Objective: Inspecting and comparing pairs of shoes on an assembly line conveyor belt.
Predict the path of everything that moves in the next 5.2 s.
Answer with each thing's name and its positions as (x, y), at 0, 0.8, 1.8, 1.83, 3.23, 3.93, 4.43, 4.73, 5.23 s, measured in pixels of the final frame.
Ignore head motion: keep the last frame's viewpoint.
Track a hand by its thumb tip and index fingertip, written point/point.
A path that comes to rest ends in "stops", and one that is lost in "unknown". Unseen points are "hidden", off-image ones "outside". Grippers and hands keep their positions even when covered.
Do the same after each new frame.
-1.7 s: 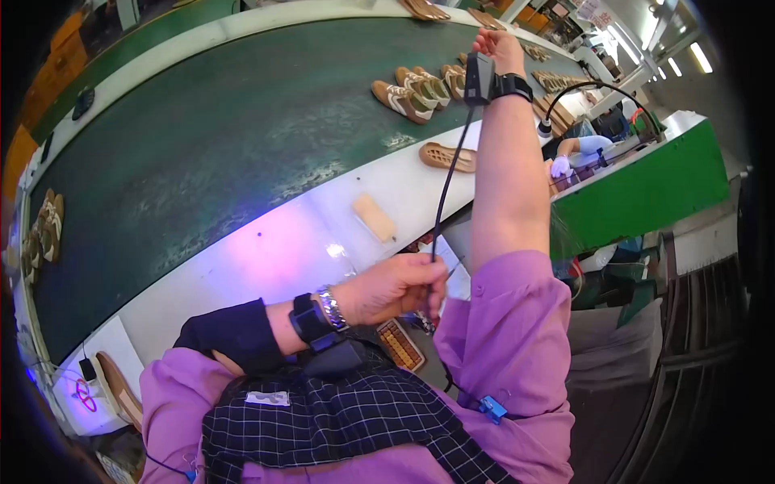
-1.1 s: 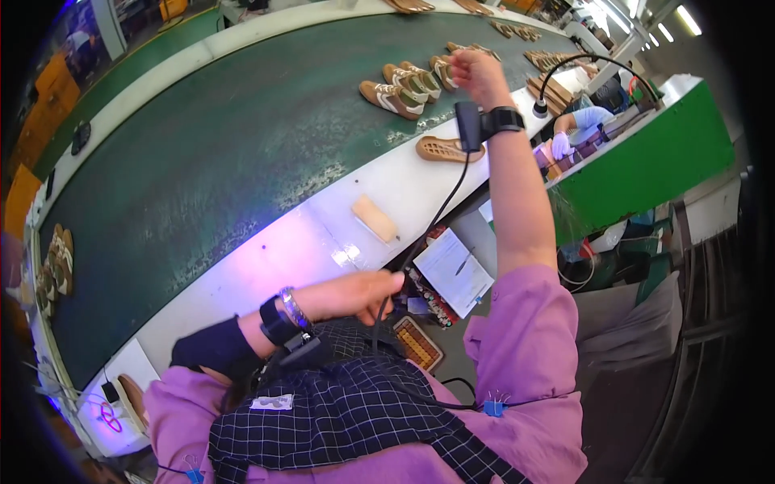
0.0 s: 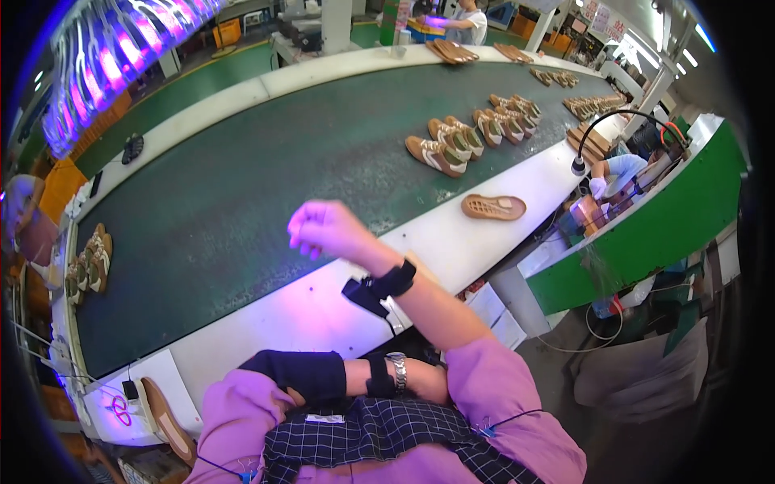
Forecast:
beige rectangular rubber block: (419, 267) (419, 267) (419, 267) (419, 267) (419, 267) (425, 256) (459, 230) (464, 236) (467, 241)
left hand: (456, 412)/(473, 405) (289, 332)/(306, 323) (245, 305)/(233, 297) (244, 306)/(232, 298) (254, 311)/(229, 296) (249, 314)/(226, 301) (245, 323)/(223, 307) (251, 333)/(228, 313) (258, 311)/(234, 300)
right hand: (294, 230)/(292, 230) (333, 288)/(341, 266) (349, 250)/(356, 236) (348, 250)/(355, 236) (355, 252)/(359, 228) (423, 271)/(418, 252) (452, 246)/(456, 227) (457, 252)/(466, 232) (471, 272)/(474, 260)

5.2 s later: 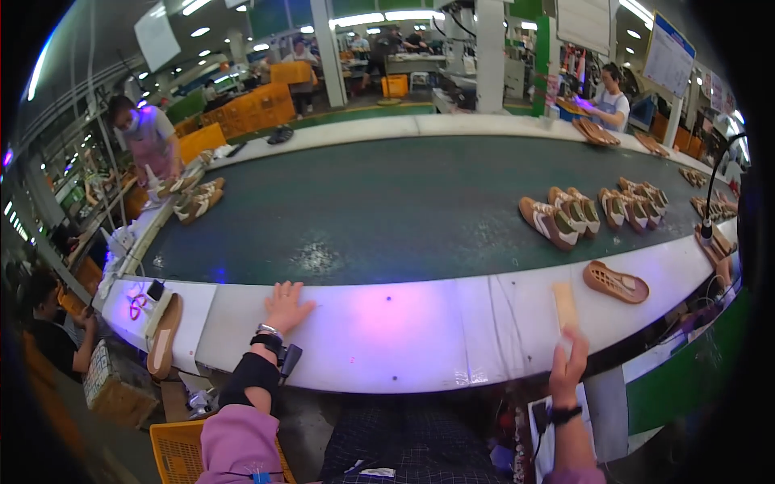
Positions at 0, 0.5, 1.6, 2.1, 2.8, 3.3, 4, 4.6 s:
left hand: (314, 305)/(299, 285) (320, 303)/(310, 290) (318, 318)/(308, 304) (291, 293)/(290, 281) (289, 309)/(283, 284) (296, 310)/(286, 286) (312, 314)/(298, 287) (395, 425)/(393, 362)
right hand: (559, 352)/(567, 338) (492, 451)/(496, 447) (450, 350)/(449, 346) (462, 437)/(461, 441) (482, 417)/(485, 405) (476, 423)/(481, 419) (465, 429)/(470, 430) (404, 414)/(431, 367)

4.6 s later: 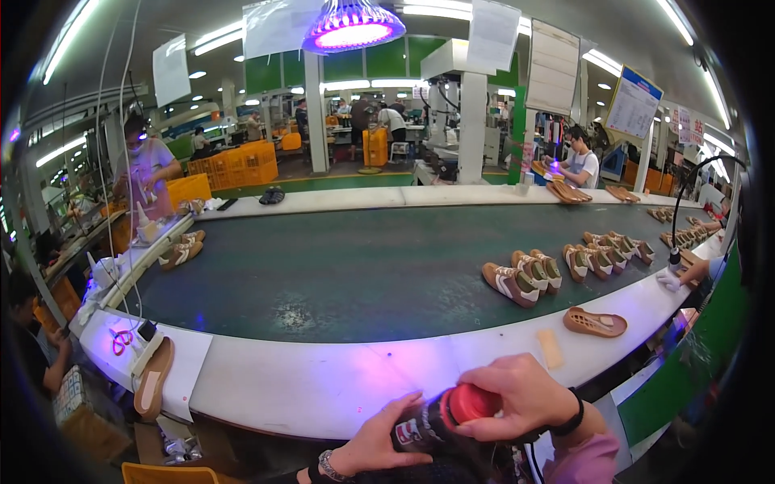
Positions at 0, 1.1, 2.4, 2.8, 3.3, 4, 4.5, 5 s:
dark translucent drink bottle with tethered red cap: (438, 420) (400, 445) (378, 446) (371, 459) (369, 460) (369, 451) (352, 446) (355, 438)
left hand: (429, 459)/(423, 402) outside/(422, 448) (366, 475)/(402, 420) (362, 473)/(399, 402) (372, 448)/(405, 404) (360, 430)/(413, 387) (367, 408)/(396, 383) (363, 394)/(390, 379)
right hand: (460, 432)/(472, 393) (420, 455)/(413, 404) (544, 435)/(489, 337) (618, 483)/(630, 391) (633, 476)/(654, 430) unknown

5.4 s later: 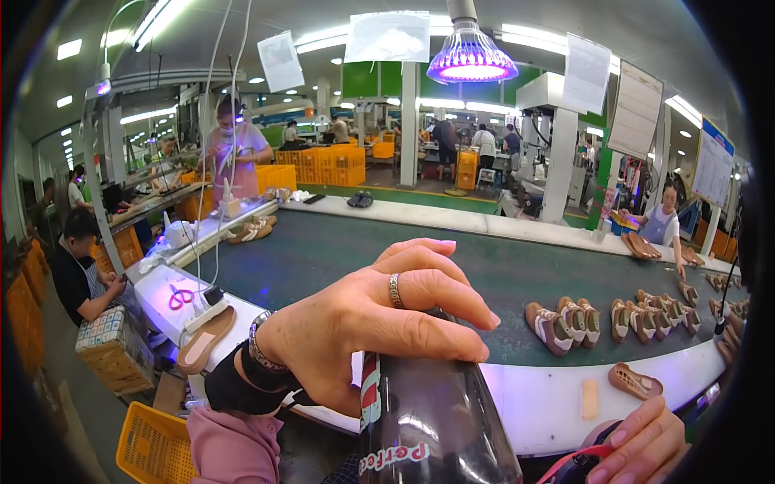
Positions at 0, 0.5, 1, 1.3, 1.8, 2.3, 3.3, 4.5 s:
dark translucent drink bottle with tethered red cap: (434, 407) (427, 407) (428, 409) (431, 411) (430, 416) (444, 411) (489, 420) (631, 419)
left hand: (442, 379)/(467, 367) (437, 380)/(463, 367) (442, 365)/(460, 367) (447, 371)/(465, 368) (452, 370)/(467, 368) (462, 375)/(480, 370) (503, 383)/(527, 371) (618, 389)/(653, 358)

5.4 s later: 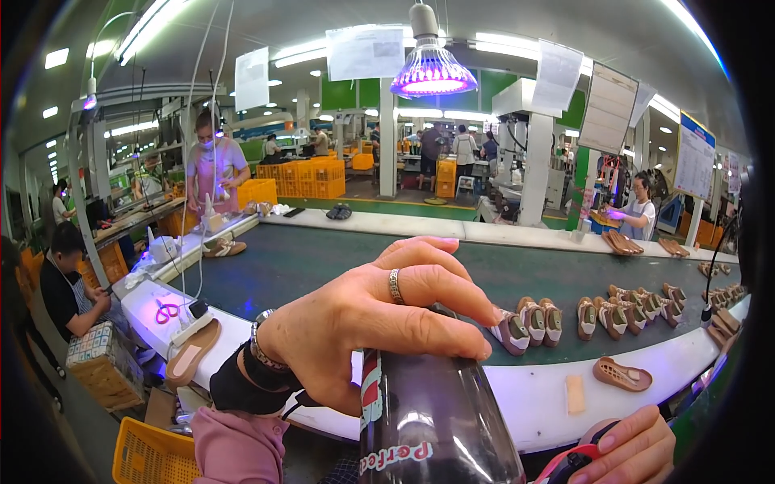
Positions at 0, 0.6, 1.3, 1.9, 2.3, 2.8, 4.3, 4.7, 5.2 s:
dark translucent drink bottle with tethered red cap: (435, 405) (447, 411) (464, 407) (471, 412) (481, 408) (492, 416) (528, 421) (534, 415) (524, 415)
left hand: (451, 377)/(473, 362) (455, 387)/(485, 366) (471, 379)/(502, 361) (477, 383)/(510, 365) (485, 380)/(517, 355) (493, 383)/(529, 361) (531, 390)/(570, 365) (539, 379)/(571, 357) (472, 448)/(520, 381)

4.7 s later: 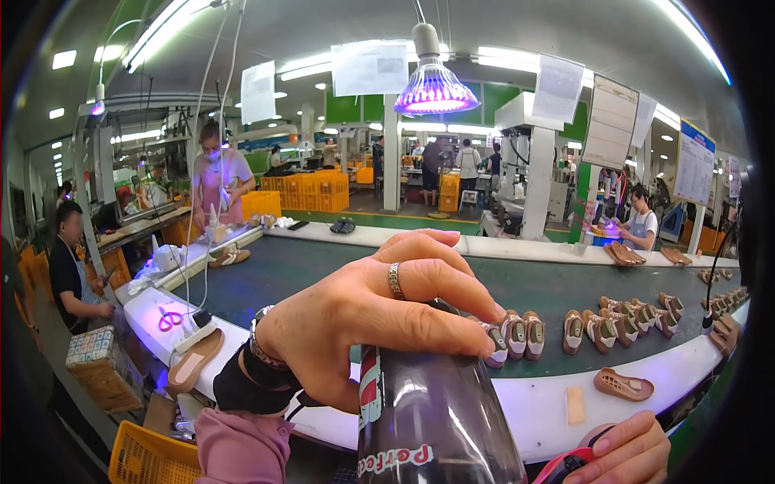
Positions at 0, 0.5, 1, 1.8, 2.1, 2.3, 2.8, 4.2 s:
dark translucent drink bottle with tethered red cap: (435, 405) (460, 415) (445, 368) (440, 383) (442, 392) (435, 396) (415, 419) (421, 349)
left hand: (449, 378)/(474, 361) (419, 442)/(470, 386) (417, 406)/(452, 378) (429, 419)/(427, 379) (420, 420)/(426, 383) (410, 408)/(419, 378) (417, 418)/(426, 403) (411, 378)/(421, 349)
right hand: outside (591, 472)/(611, 412) (482, 342)/(484, 291) (461, 364)/(474, 348) (467, 385)/(474, 363) (466, 398)/(464, 364) (445, 444)/(446, 422) (414, 334)/(436, 330)

